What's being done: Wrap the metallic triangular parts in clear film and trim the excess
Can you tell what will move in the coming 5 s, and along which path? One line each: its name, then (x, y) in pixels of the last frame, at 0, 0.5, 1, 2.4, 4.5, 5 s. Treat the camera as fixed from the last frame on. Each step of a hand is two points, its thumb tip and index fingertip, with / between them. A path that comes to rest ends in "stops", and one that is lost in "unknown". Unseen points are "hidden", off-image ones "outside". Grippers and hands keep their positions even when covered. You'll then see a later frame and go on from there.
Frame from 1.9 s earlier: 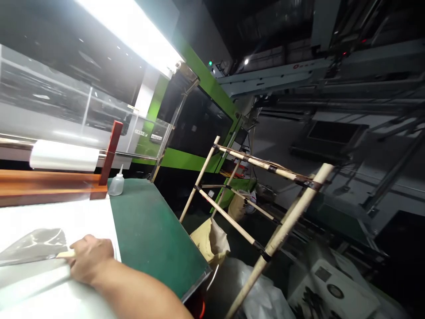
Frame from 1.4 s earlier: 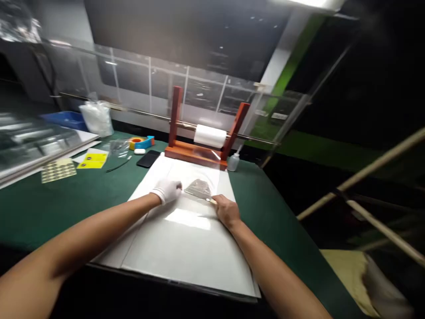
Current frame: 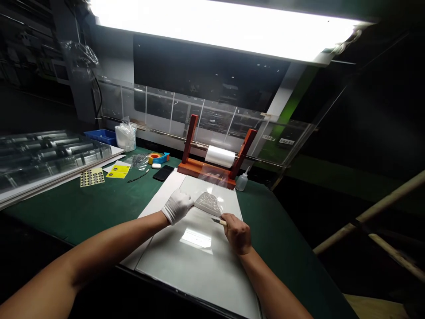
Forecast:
small trimming knife: (220, 222) (229, 313) (256, 271) (223, 220) hidden hidden
shiny triangular part: (208, 204) (200, 274) (209, 281) (198, 245) hidden hidden
left hand: (193, 203)/(190, 206) (175, 267)/(171, 274) (192, 267)/(185, 262) unknown
right hand: (226, 218)/(221, 218) (232, 298)/(219, 295) (232, 278)/(235, 280) (215, 227)/(219, 233) unknown

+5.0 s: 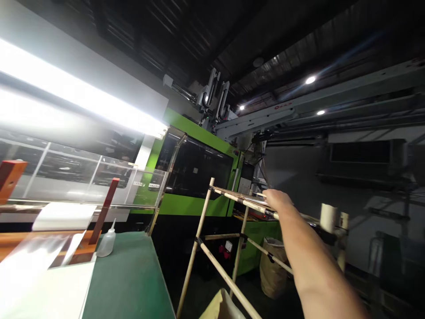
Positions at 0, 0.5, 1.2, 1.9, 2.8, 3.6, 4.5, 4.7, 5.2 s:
small trimming knife: (262, 195) (219, 223) outside outside outside outside outside outside outside
clear triangular part: hidden (165, 233) outside hidden hidden hidden hidden hidden hidden
right hand: (261, 197)/(264, 197) (203, 214)/(203, 213) outside outside outside outside unknown

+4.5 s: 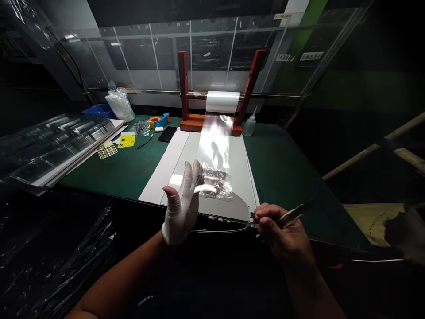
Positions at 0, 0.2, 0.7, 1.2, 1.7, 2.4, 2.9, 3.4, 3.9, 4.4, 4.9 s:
small trimming knife: (286, 218) (289, 218) (293, 212) (279, 223) (324, 238) (335, 275) hidden (423, 248) (259, 234) (233, 216) (233, 214)
clear triangular part: (220, 211) (221, 211) (216, 212) (223, 218) (238, 227) (243, 224) (224, 209) (230, 237) (219, 214) (221, 221) (220, 219)
left hand: (160, 182)/(193, 160) (159, 183)/(193, 160) (179, 199)/(197, 161) (224, 249)/(237, 189) (252, 275)/(252, 199) (250, 241)/(253, 196) (246, 225)/(225, 180) (211, 209)/(240, 194) (249, 234)/(229, 198) (247, 246)/(228, 205) (244, 240)/(226, 205)
right hand: (260, 217)/(257, 216) (261, 216)/(257, 216) (256, 212)/(258, 214) (245, 223)/(248, 224) (271, 244)/(270, 234) (281, 247)/(289, 246) outside (407, 238)/(397, 244) (255, 233)/(244, 214) (216, 271)/(234, 217) (216, 264)/(239, 221)

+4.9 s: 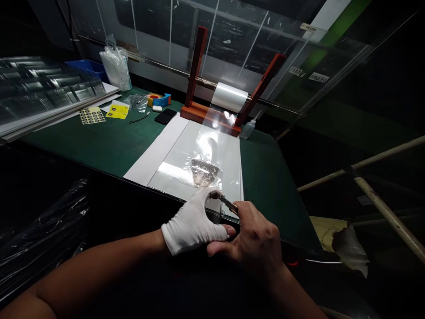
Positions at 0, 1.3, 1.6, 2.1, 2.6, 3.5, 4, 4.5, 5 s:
small trimming knife: (230, 206) (228, 212) (230, 213) (262, 239) (236, 215) (232, 217) (231, 216) (228, 219) (234, 221)
clear triangular part: (214, 208) (214, 212) (214, 209) (222, 210) (220, 216) (216, 219) (215, 216) (213, 216) (219, 221)
left hand: (237, 231)/(221, 196) (235, 230)/(222, 202) (235, 231)/(223, 199) (237, 229)/(230, 189) (243, 242)/(228, 201) (240, 237)/(224, 204) (238, 235)/(224, 205) (236, 232)/(223, 206) (241, 246)/(229, 211)
right hand: (209, 251)/(231, 213) (210, 244)/(237, 235) (210, 245)/(234, 230) (232, 232)/(238, 214) (213, 258)/(233, 209) (214, 245)/(238, 233) (213, 243)/(239, 233) (212, 239)/(238, 236) (230, 228)/(236, 226)

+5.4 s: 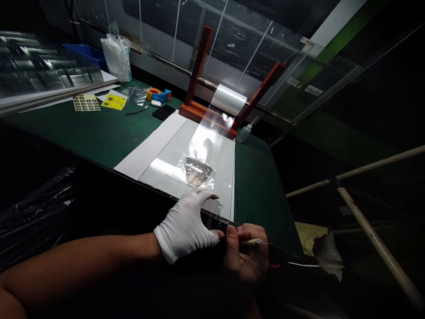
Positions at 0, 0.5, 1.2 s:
small trimming knife: (252, 242) (247, 259) (244, 240)
left hand: (223, 233)/(220, 196) (224, 231)/(223, 195) (213, 222)/(221, 195)
right hand: (231, 228)/(237, 237) (224, 234)/(224, 226) (224, 227)/(222, 232)

